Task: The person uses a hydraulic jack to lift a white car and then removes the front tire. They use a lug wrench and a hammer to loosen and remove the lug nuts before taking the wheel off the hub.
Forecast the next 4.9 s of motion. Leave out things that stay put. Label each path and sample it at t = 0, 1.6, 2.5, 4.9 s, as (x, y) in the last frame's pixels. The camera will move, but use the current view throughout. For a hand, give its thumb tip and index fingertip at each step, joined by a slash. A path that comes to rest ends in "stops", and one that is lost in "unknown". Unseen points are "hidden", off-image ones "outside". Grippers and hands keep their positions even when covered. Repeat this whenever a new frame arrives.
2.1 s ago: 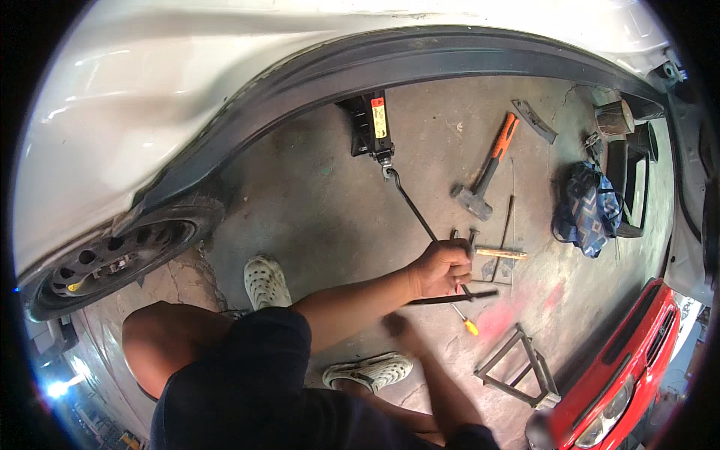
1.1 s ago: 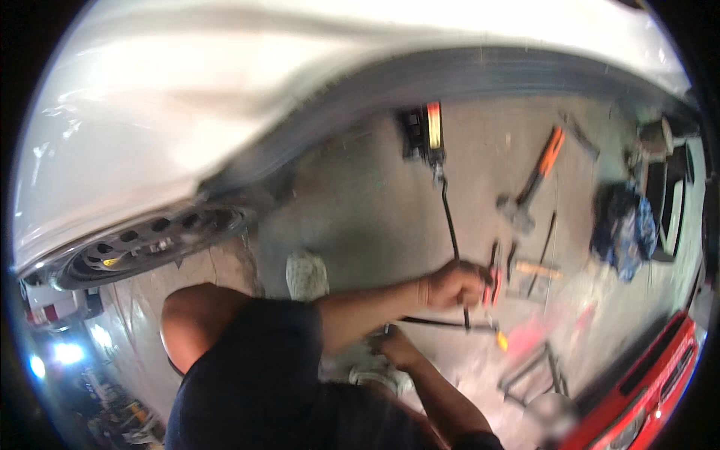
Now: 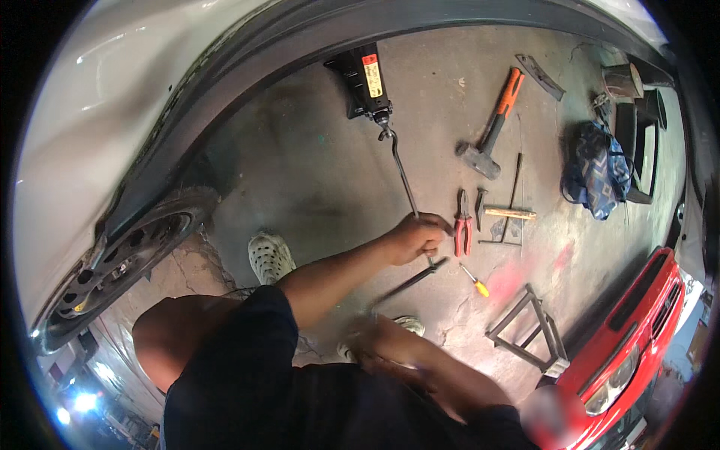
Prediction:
black L-shaped lug wrench: (407, 285) (436, 242) (442, 219) (459, 201)
hooked jack crank rod: (408, 191) (423, 175) (443, 157) (447, 150)
welded metal jack stand: (529, 331) (529, 331) hidden (321, 252)
left hand: (445, 241)/(451, 240) (546, 278)/(530, 259) unknown
right hand: (373, 347)/(362, 339) (474, 345)/(469, 340) (372, 266)/(383, 278) (282, 381)/(306, 347)

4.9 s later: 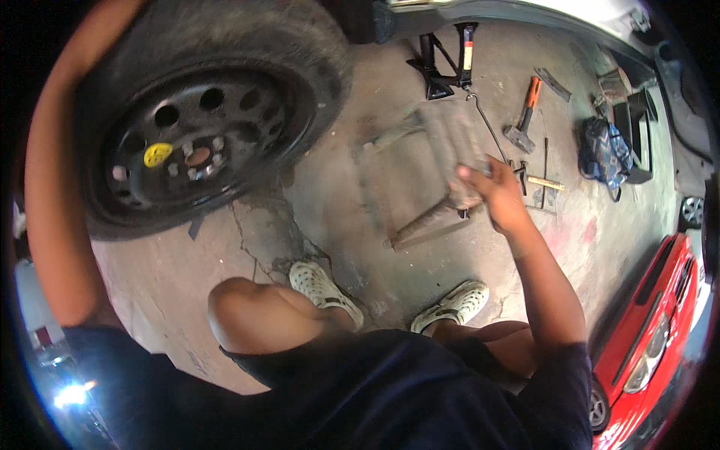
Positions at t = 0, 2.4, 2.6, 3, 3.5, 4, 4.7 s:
welded metal jack stand: (425, 174) (399, 63) (399, 63) (399, 63) (409, 54) (417, 49) (418, 59)
left hand: outside (404, 5)/outside outside (476, 91)/(454, 68) (469, 55)/(448, 44) (481, 53)/(470, 39) (480, 14)/(455, 8)

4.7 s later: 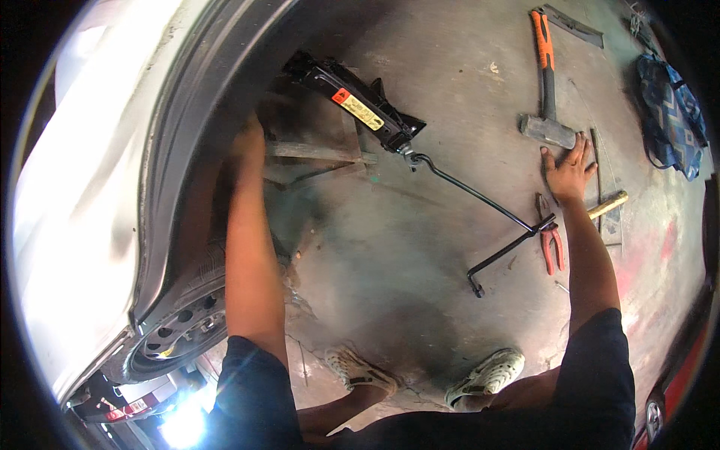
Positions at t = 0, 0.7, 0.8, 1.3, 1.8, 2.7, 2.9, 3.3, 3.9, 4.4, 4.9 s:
black L-shaped lug wrench: (506, 249) (506, 249) (506, 249) (491, 273) (492, 281) (463, 362) (433, 384) (462, 402) (231, 404) (225, 366) (215, 377)
welded metal jack stand: (313, 146) (300, 229) stops
left hand: (250, 101)/(236, 113) (290, 246)/(258, 220) (300, 348)/(285, 325) unknown
right hand: (548, 150)/(582, 135) (553, 166)/(590, 151) (547, 173)/(585, 155) (524, 311)/(531, 287) (474, 370)/(493, 350) (400, 430)/(399, 428) outside outside outside (178, 420)/(179, 414) (165, 434)/(167, 430)

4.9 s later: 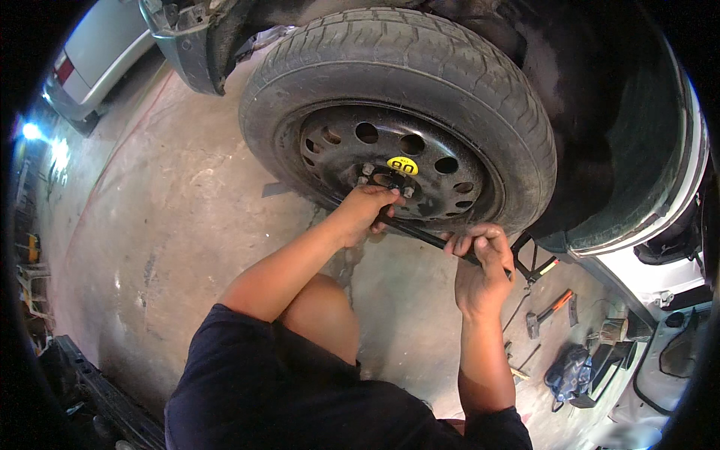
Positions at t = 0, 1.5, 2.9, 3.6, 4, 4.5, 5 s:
black L-shaped lug wrench: (428, 237) (493, 250) (563, 320) (516, 322) (499, 310) (491, 312) (493, 307)
orange-handled sledgehammer: (547, 313) (547, 313) (535, 333) (532, 386) (453, 358) (461, 349) (463, 366)
left hand: (399, 190)/(402, 203) (427, 196)/(424, 202) (577, 298)/(570, 299) (523, 320)/(506, 319) (502, 308)/(481, 307) (492, 308)/(471, 307) (487, 301)/(465, 300)
right hand: (492, 241)/(476, 233) (559, 245)/(546, 251) (570, 353)/(571, 348) (535, 406)/(540, 398) (506, 406)/(494, 405) (503, 391)/(502, 393) (491, 395)/(492, 396)

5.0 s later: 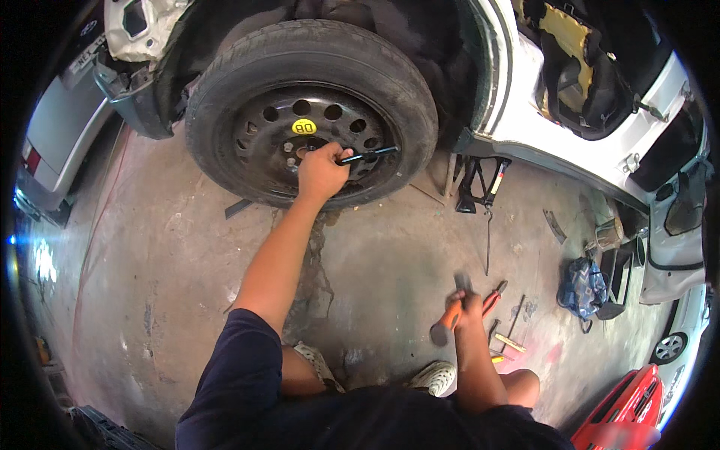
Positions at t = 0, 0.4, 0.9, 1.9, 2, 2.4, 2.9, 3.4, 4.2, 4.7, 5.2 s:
black L-shaped lug wrench: (360, 157) (346, 145) (340, 149) (299, 141) (300, 145) (300, 142) (282, 133) (272, 141) (267, 131) (299, 172) (307, 169)
orange-handled sledgehammer: (456, 306) (400, 238) (457, 298) (317, 235) (324, 241) (343, 245) (313, 229) (299, 212) (418, 313) (445, 319) (442, 321)
left hand: (348, 152)/(336, 161) (343, 148)/(331, 156) (335, 147)/(324, 155) (306, 146)/(299, 153) (306, 146)/(298, 154) (302, 147)/(294, 154) (298, 133)/(297, 141) (295, 143)/(297, 142) (283, 140)/(281, 132) (300, 186)/(285, 180) (316, 167)/(304, 167)
right hand: (460, 285)/(460, 285) (419, 206)/(418, 209) (466, 279)/(465, 281) (310, 184)/(317, 185) (315, 186)/(322, 187) (375, 199)/(373, 204) (321, 184)/(328, 185) (283, 184)/(298, 171) (401, 296)/(408, 289) (435, 308)/(438, 301) (432, 311)/(435, 308)

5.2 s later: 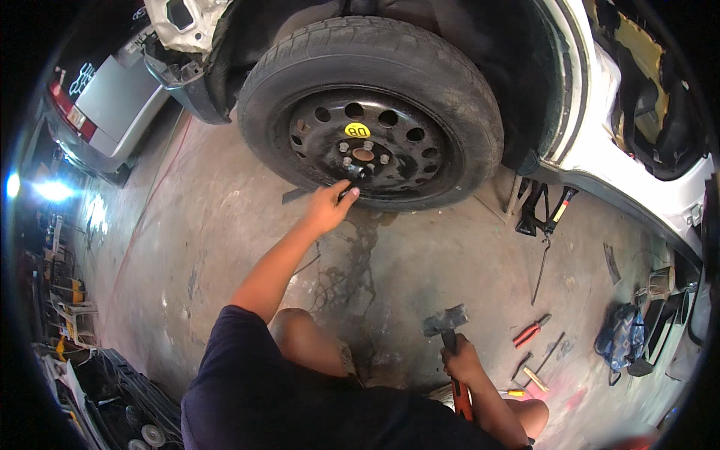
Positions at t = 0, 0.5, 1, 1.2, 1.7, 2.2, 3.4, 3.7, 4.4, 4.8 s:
black L-shaped lug wrench: (347, 189) (268, 176) (267, 183) (268, 184) (256, 196) (236, 201) (258, 198) (260, 195) (221, 224) (234, 218)
orange-handled sledgehammer: (454, 360) (434, 367) (428, 366) (430, 364) (392, 370) (166, 242) (255, 250) (316, 290) (228, 231) (327, 316)
left hand: (355, 189)/(345, 184) (321, 187)/(314, 171) (317, 190)/(314, 170) (316, 188)/(309, 176) (286, 188)/(288, 185) (264, 200)/(265, 201) (269, 199)/(269, 191) (267, 198)/(265, 191) (195, 276)/(194, 268) (219, 215)/(215, 201)
right hand: (445, 350)/(450, 346) (424, 356)/(429, 354) (417, 357)/(423, 354) (418, 354)/(424, 352) (382, 353)/(383, 352) (152, 237)/(161, 205) (244, 249)/(250, 249) (306, 284)/(312, 288) (225, 235)/(236, 226) (316, 321)/(327, 315)

